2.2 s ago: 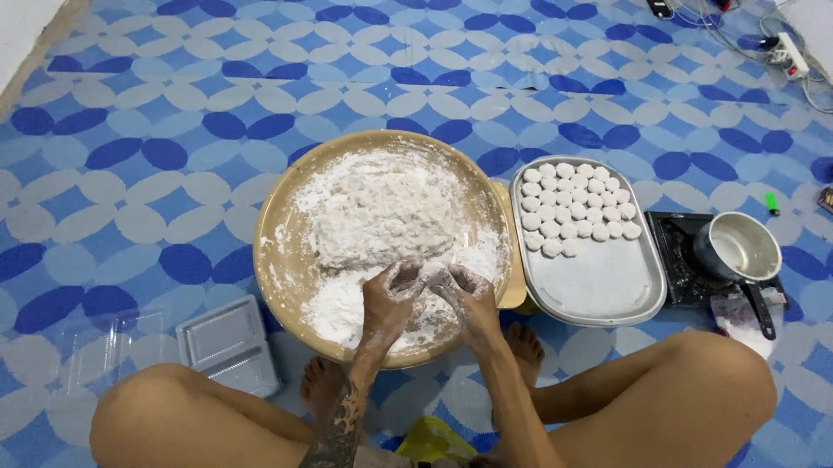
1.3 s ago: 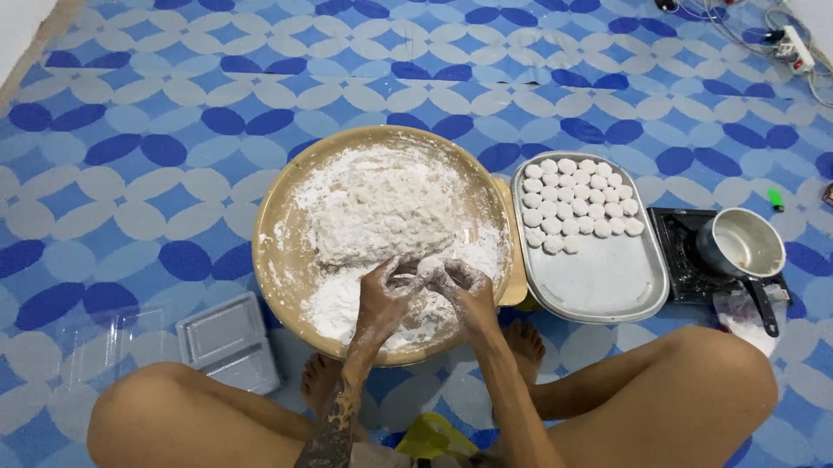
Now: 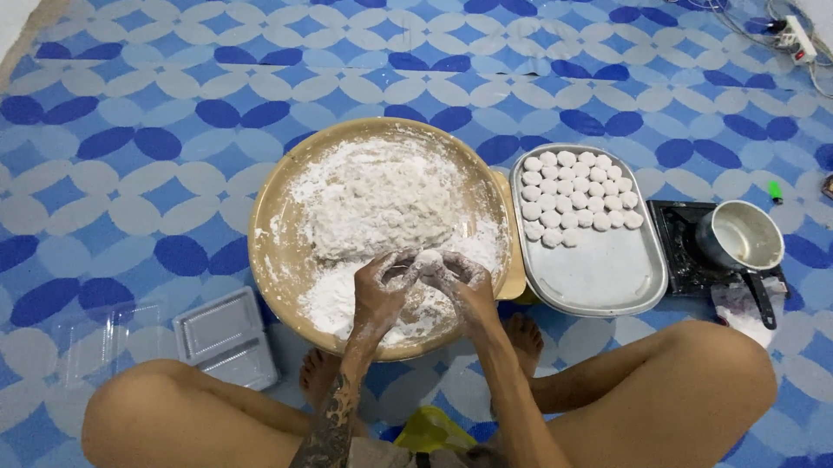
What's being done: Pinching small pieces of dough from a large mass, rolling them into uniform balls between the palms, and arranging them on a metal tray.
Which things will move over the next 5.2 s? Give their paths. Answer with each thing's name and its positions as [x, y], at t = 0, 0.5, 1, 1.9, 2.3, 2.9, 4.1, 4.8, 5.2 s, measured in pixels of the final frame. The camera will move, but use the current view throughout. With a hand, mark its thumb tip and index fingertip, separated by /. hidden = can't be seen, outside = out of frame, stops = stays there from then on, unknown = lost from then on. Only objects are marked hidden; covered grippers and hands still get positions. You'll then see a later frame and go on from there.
small white dough ball: [428, 263] [428, 259] [442, 225] [582, 227] [591, 235] stops
left hand: [409, 274]/[400, 262] [408, 269]/[401, 256] [426, 236]/[415, 219] [581, 227]/[577, 217] [564, 246]/[576, 240] [505, 217]/[513, 203] [334, 241]/[334, 200] [361, 246]/[345, 199] [402, 235]/[405, 186]
right hand: [447, 270]/[442, 265] [453, 278]/[460, 264] [451, 235]/[454, 224] [593, 213]/[604, 213] [599, 241]/[606, 232] [530, 200]/[531, 192] [384, 189]/[361, 171] [442, 193]/[436, 176] [425, 180]/[422, 154]

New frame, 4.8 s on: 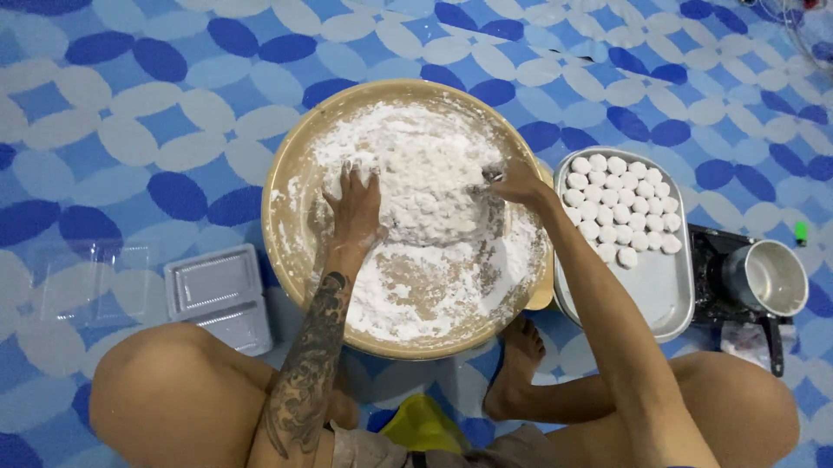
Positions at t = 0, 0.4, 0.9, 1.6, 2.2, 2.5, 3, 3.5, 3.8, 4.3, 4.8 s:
small white dough piece: hidden hidden hidden [515, 203] [506, 193] [511, 202] [552, 187] [461, 259] [457, 265] [463, 266] [408, 278]
left hand: [385, 232]/[376, 177] [432, 228]/[445, 173] [444, 207]/[463, 183] [449, 205]/[472, 182] [455, 209]/[472, 181] [455, 204]/[472, 179] [458, 213]/[469, 178] [473, 170]/[452, 133] [433, 174]/[408, 139] [386, 274]/[368, 228] [366, 271]/[346, 226]
right hand: [486, 190]/[481, 168] [479, 178]/[477, 145] [494, 185]/[492, 154] [512, 205]/[514, 200] [499, 204]/[500, 187] [500, 211]/[510, 201] [546, 207]/[550, 182] [456, 272]/[455, 255] [464, 272]/[455, 272] [456, 276]/[450, 261] [417, 297]/[406, 288]

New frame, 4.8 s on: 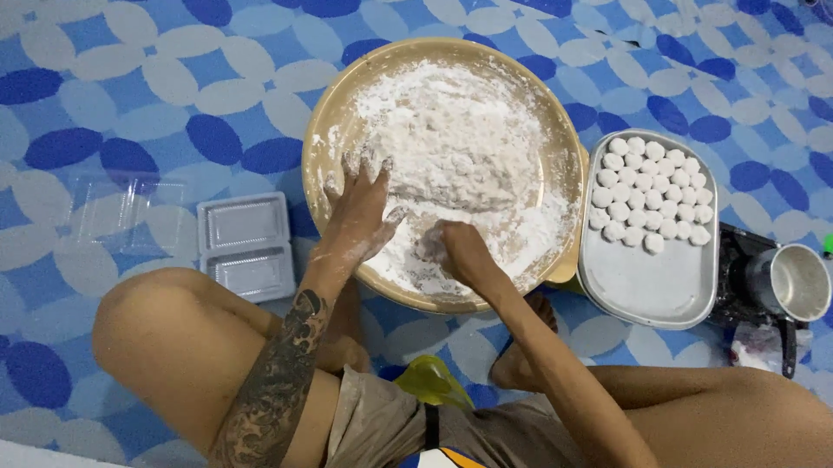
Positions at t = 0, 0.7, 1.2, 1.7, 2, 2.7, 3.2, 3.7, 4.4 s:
small white dough piece: [433, 237] [426, 240] [402, 206] [412, 205] [408, 203] [402, 205] [411, 205] [412, 202] [480, 218]
left hand: [400, 217]/[385, 172] [400, 220]/[388, 174] [391, 220]/[380, 170] [394, 215]/[382, 162] [387, 193]/[378, 162] [377, 217]/[381, 217] [378, 213]/[383, 213] [386, 219]/[381, 213] [474, 219]/[463, 209]
right hand: [440, 256]/[431, 246] [429, 252]/[422, 250] [419, 224]/[409, 218] [424, 248]/[421, 213] [418, 224]/[410, 215] [422, 224]/[412, 217] [430, 219]/[424, 221] [427, 227]/[419, 212] [489, 226]/[497, 215]

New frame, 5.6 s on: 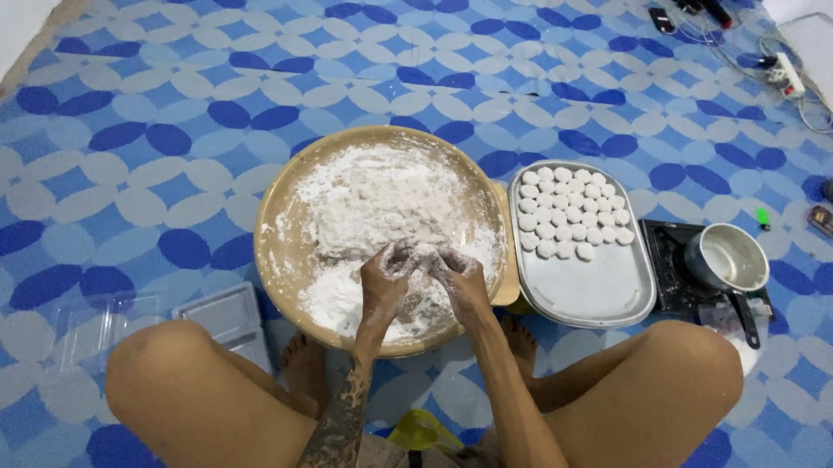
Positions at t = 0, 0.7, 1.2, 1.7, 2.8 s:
left hand: [413, 264]/[404, 254] [416, 267]/[402, 252] [411, 264]/[402, 252] [413, 263]/[403, 252] [417, 272]/[385, 246]
right hand: [448, 267]/[450, 266] [439, 258]/[441, 257] [429, 254]/[430, 258] [448, 265]/[449, 265] [444, 263]/[483, 255]

